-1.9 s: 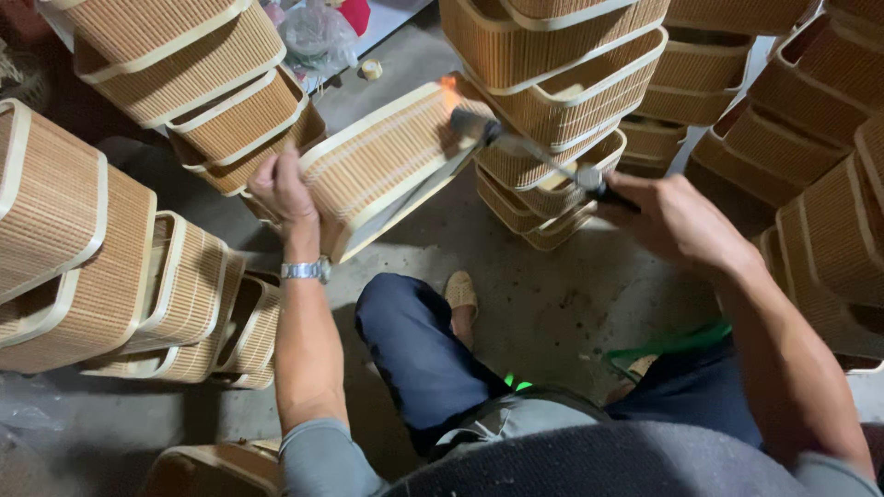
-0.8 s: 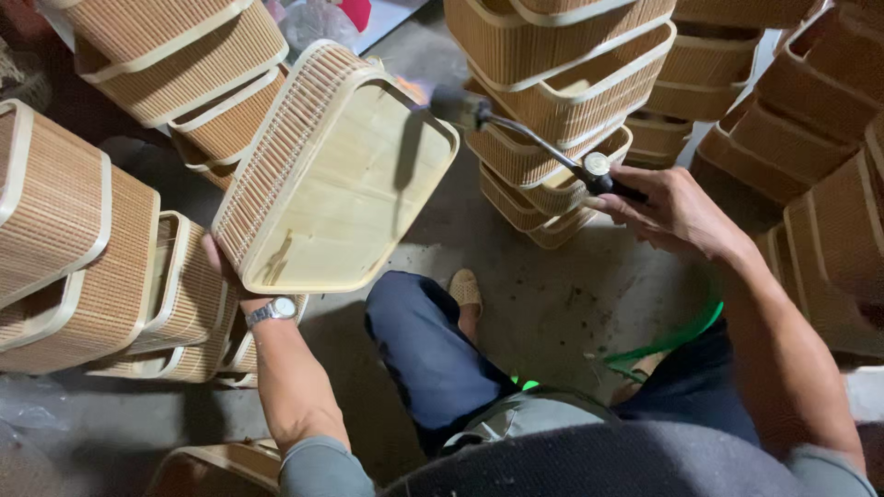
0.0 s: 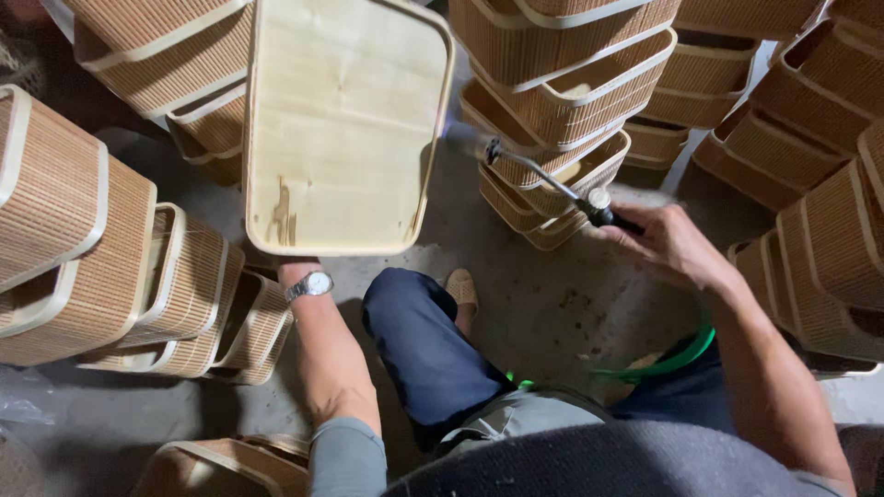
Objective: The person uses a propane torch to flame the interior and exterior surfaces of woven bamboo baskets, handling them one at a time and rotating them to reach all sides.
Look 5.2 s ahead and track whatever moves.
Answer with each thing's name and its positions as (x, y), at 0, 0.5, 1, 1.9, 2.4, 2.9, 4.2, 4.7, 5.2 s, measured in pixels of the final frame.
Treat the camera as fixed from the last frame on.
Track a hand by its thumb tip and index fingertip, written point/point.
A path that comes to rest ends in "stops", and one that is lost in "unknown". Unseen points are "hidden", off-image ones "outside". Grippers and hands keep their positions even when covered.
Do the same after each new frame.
propane torch with green hose: (547, 178) (514, 226) (473, 233) (860, 162) (862, 195) (786, 191) (559, 165) (536, 186) (542, 210)
rectangular woven bamboo basket: (345, 121) (315, 110) (326, 102) outside outside outside hidden hidden hidden
rectangular woven bamboo basket: (224, 472) (224, 472) (224, 472) (224, 472) (224, 472) (224, 472) (224, 472) (224, 472) (196, 363)
left hand: (249, 210)/(263, 181) (258, 196)/(264, 165) (248, 214)/(260, 180) outside outside unknown
right hand: (603, 232)/(594, 207) (572, 271)/(569, 236) (539, 270)/(529, 234) (823, 290)/(811, 287) (829, 316)/(831, 296) (771, 300)/(760, 290) (596, 254)/(605, 255) (582, 262)/(586, 251) (594, 290)/(595, 247)

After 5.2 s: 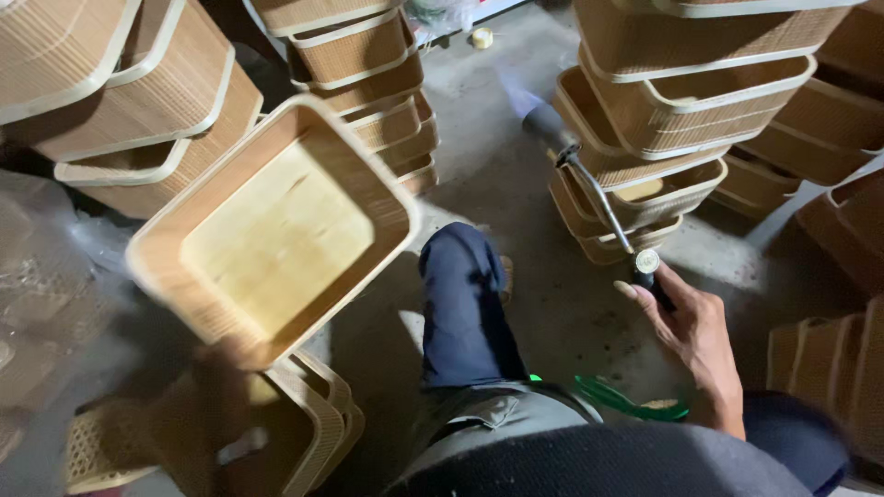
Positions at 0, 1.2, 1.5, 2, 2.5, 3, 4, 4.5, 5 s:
propane torch with green hose: (604, 203) (630, 209) (626, 184) (618, 142) (540, 133) (540, 155) (626, 174) (618, 189) (601, 179)
rectangular woven bamboo basket: (274, 231) (424, 102) (425, 109) (429, 121) (442, 125) (439, 115) (415, 114) (406, 98) (400, 86)
left hand: (274, 312)/(259, 294) (375, 204)/(359, 179) (371, 205)/(361, 188) (372, 210)/(363, 188) (380, 206)/(370, 177) (373, 189)/(361, 171) (356, 195)/(348, 175) (358, 194)/(349, 177) (366, 195)/(356, 176)
right hand: (632, 291)/(645, 252) (648, 290)/(662, 251) (645, 265)/(660, 224) (636, 228)/(651, 198) (572, 220)/(582, 185) (596, 238)/(586, 209) (660, 257)/(669, 237) (647, 261)/(654, 238) (625, 251)/(633, 224)

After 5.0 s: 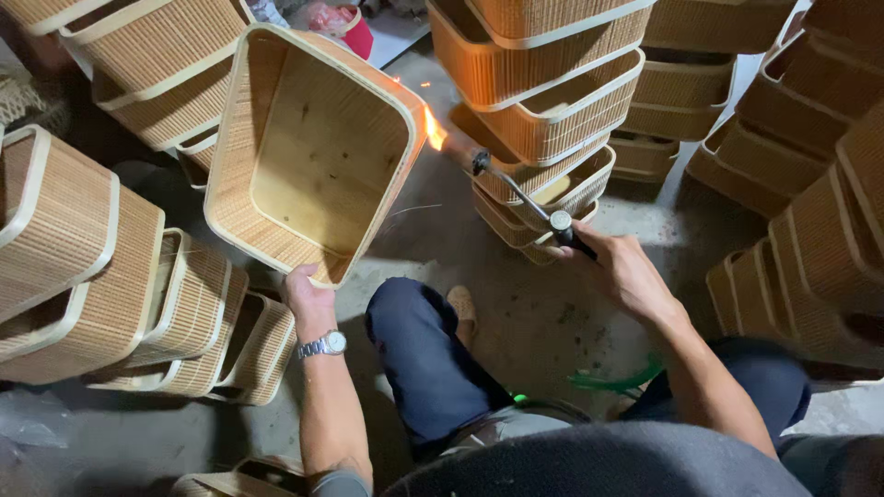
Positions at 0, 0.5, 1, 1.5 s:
propane torch with green hose: (522, 195) (499, 202) (469, 224) (458, 195)
left hand: (314, 265)/(300, 248) (335, 259)/(320, 243) (353, 249)/(341, 235) (352, 251)/(348, 235)
right hand: (564, 254)/(563, 226) (547, 261)/(546, 229) (515, 274)/(514, 241) (499, 242)/(497, 222)

